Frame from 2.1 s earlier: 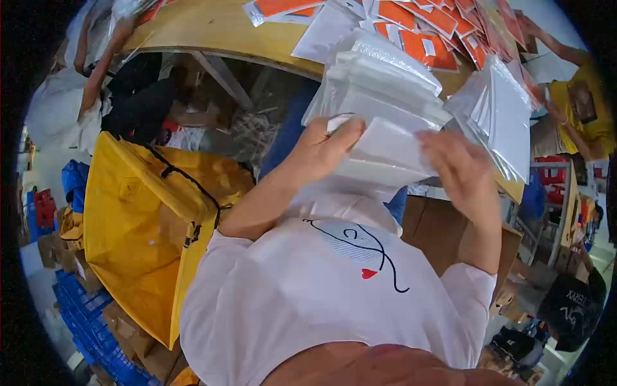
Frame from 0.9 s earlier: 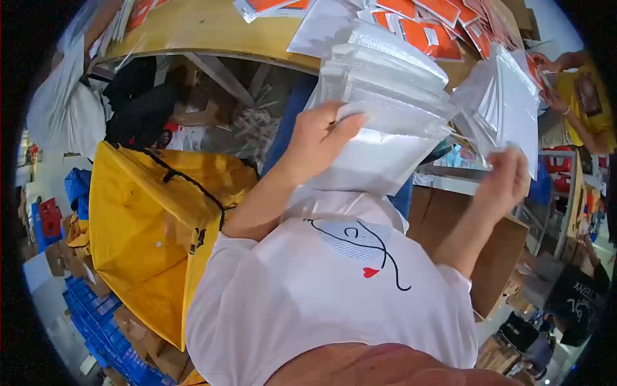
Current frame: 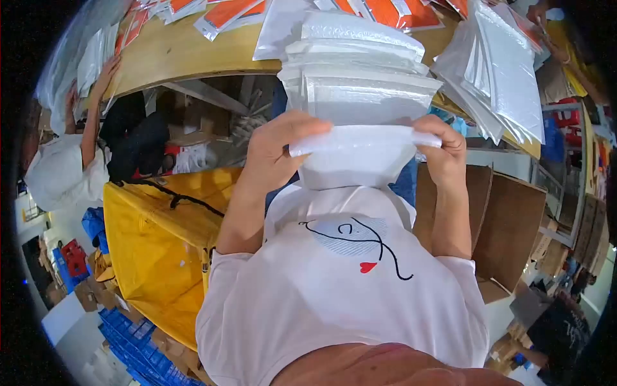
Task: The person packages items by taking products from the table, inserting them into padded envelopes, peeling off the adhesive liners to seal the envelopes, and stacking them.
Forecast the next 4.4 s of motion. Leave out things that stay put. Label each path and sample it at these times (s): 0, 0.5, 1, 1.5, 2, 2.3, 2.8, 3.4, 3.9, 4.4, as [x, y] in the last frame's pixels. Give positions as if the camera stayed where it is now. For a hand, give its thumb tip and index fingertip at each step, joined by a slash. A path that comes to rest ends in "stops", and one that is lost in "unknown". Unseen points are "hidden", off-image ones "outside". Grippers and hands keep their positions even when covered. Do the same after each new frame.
white padded envelope: [359, 154] [361, 151] [185, 218] hidden hidden hidden hidden hidden hidden hidden
white padded envelope: [368, 104] [368, 104] [368, 104] [368, 104] [367, 131] [367, 116] [368, 119] [363, 144] [355, 151] [351, 149]
orange product packet with white back: hidden hidden hidden hidden outside outside outside [456, 54] [445, 85] [341, 98]
left hand: [316, 145]/[323, 127] [314, 149]/[325, 137] [106, 258]/[95, 247] [154, 214]/[145, 201] [348, 115]/[353, 103] [347, 98]/[350, 84] [349, 97]/[353, 84] [335, 135]/[340, 130] [332, 134]/[337, 122] [322, 111]/[330, 119]
right hand: [417, 139]/[413, 127] [427, 135]/[420, 127] outside outside outside outside unknown

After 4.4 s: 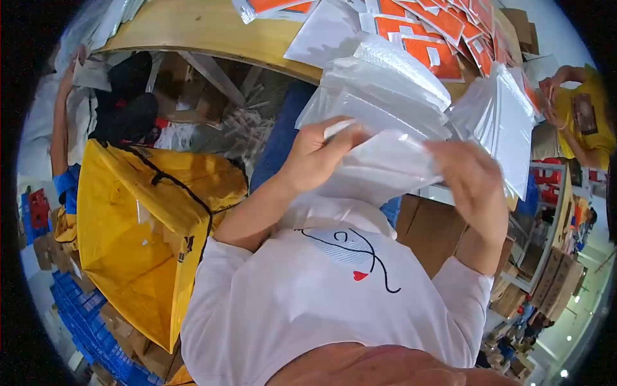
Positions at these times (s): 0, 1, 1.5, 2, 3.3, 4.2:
white padded envelope: [374, 176] [356, 171] [363, 166] [373, 173] [76, 227] hidden
white padded envelope: hidden hidden hidden [387, 121] [387, 121] [367, 155]
orange product packet with white back: [386, 130] [370, 123] hidden hidden hidden hidden
orange product packet with white back: hidden hidden hidden hidden [418, 47] [432, 56]
left hand: [358, 134]/[361, 142] [356, 141]/[357, 133] [346, 138]/[347, 125] [340, 154]/[349, 142] unknown
right hand: [435, 179]/[426, 160] [365, 169]/[366, 150] [514, 181]/[514, 175] [413, 174]/[428, 144] [398, 53]/[410, 36] [428, 60]/[444, 55]

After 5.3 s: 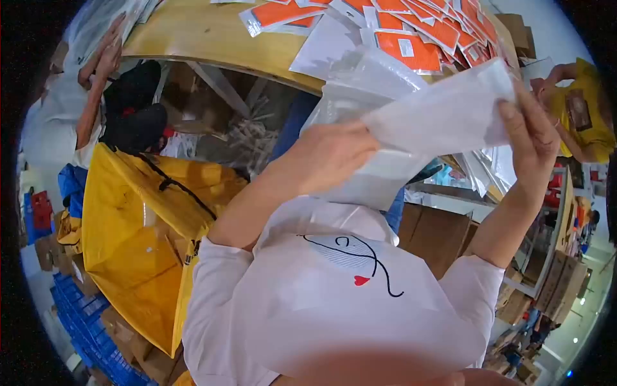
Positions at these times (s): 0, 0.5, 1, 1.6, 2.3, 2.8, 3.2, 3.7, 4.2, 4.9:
white padded envelope: [376, 179] [350, 172] [340, 170] [360, 163] [374, 163] [376, 165] [381, 168] [368, 170] [316, 170] hidden
orange product packet with white back: [443, 114] [359, 127] hidden hidden hidden hidden hidden hidden hidden hidden
orange product packet with white back: [407, 51] [407, 51] [407, 51] [407, 51] [407, 51] [407, 51] [407, 51] [407, 51] [407, 51] [406, 34]
white adhesive liner strip: hidden hidden hidden hidden hidden [457, 162] [430, 219] hidden hidden hidden
left hand: [366, 159]/[370, 149] [332, 128]/[338, 131] [331, 133]/[336, 134] [342, 147]/[347, 132] [355, 149]/[359, 137] [356, 145]/[362, 134] [350, 150]/[361, 139] [330, 166]/[350, 159] [197, 182]/[197, 163] [306, 170]/[312, 161]
right hand: [502, 111]/[506, 82] [394, 152]/[394, 124] [350, 177]/[352, 159] [443, 136]/[440, 129] [472, 175]/[475, 166] [475, 171]/[478, 167] [421, 184]/[431, 160] [423, 170]/[423, 161] [441, 39]/[438, 30] [389, 52]/[376, 37]

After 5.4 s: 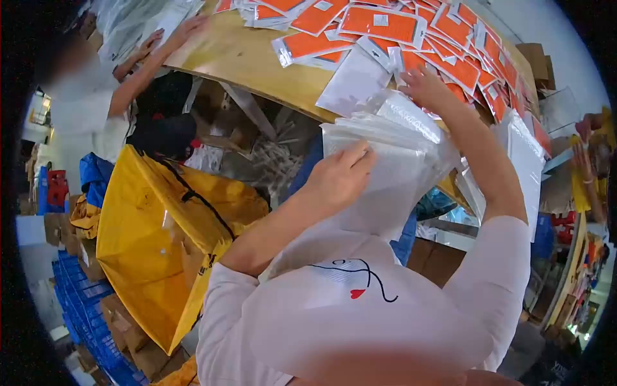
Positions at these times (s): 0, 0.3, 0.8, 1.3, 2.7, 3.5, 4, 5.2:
white padded envelope: [374, 191] [373, 190] [381, 182] [390, 208] [353, 207] [384, 204] [385, 204] [227, 199]
orange product packet with white back: [424, 73] [439, 81] [499, 83] [456, 129] [366, 168] hidden hidden hidden
left hand: [365, 174]/[371, 157] [365, 171]/[371, 153] [366, 167]/[371, 155] [373, 203]/[381, 194] [358, 186]/[362, 173] [376, 199]/[383, 187] [358, 193]/[367, 183] [146, 202]/[142, 184]
right hand: [411, 91]/[402, 86] [440, 81]/[435, 78] [578, 108]/[577, 93] [536, 133]/[545, 112] [373, 202]/[372, 185] [376, 206]/[377, 193] [450, 230]/[458, 217] [450, 63]/[445, 59]

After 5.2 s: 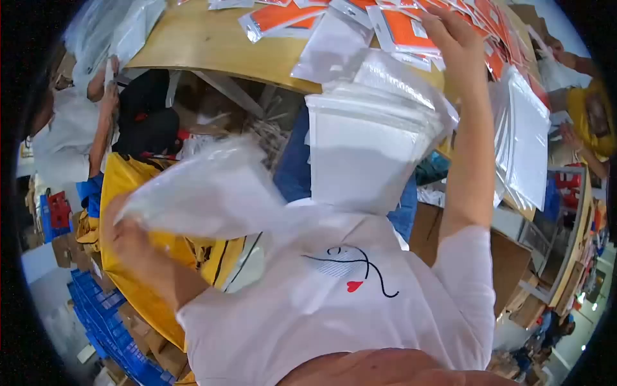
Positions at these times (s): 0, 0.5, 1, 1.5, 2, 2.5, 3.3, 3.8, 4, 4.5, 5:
white padded envelope: [362, 159] [362, 159] [373, 161] [371, 158] [375, 175] [374, 193] [351, 172] [338, 183] [334, 179] [358, 174] [358, 169]
orange product packet with white back: hidden hidden [415, 34] [451, 20] [424, 83] [443, 144] [353, 132] [355, 140] [346, 132] hidden hidden
left hand: [127, 212]/[120, 195] [203, 193]/[206, 184] [361, 139]/[369, 118] [358, 125]/[364, 114] [354, 150]/[359, 140] [327, 160]/[331, 137] [307, 133]/[317, 146] [325, 151]/[331, 147] [328, 150]/[333, 138] [340, 148]/[343, 136] [338, 149]/[337, 139]
right hand: [434, 13]/[428, 10] [403, 24]/[404, 20] [402, 33]/[420, 19] [492, 23]/[490, 4] [516, 90]/[525, 62] [520, 136]/[526, 100] [412, 175]/[420, 158] [356, 183]/[355, 164] [334, 165]/[334, 146] [430, 172]/[434, 163] [483, 168]/[482, 164]

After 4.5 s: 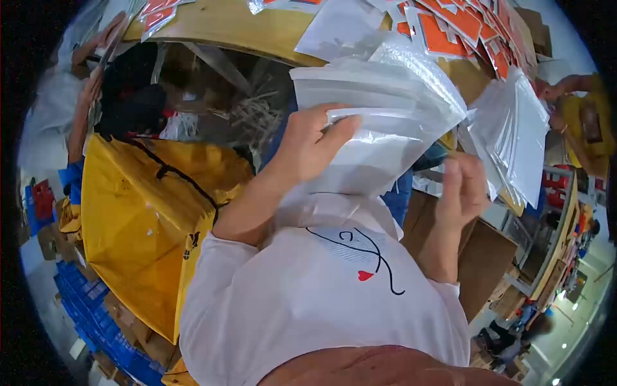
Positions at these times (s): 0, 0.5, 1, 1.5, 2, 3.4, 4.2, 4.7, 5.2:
white padded envelope: [366, 159] [368, 154] [377, 174] [383, 157] [375, 169] hidden hidden hidden hidden
white padded envelope: [347, 92] [347, 92] [347, 92] [347, 92] [347, 92] [347, 92] [357, 173] [369, 150] [378, 181]
orange product packet with white back: hidden hidden hidden hidden hidden outside [435, 122] [457, 91] [444, 125]
left hand: [352, 132]/[355, 119] [350, 132]/[348, 121] [378, 148]/[381, 136] [351, 139]/[360, 126] [324, 157]/[345, 147] [170, 104]/[154, 75] [371, 152]/[358, 140] [348, 113]/[353, 101] [355, 145]/[356, 117]
right hand: [444, 164]/[448, 155] [491, 164]/[490, 161] [379, 158]/[379, 143] [452, 188]/[464, 171] [427, 166]/[429, 152] outside [489, 116]/[511, 65] [558, 116]/[564, 108] [515, 103]/[527, 84]

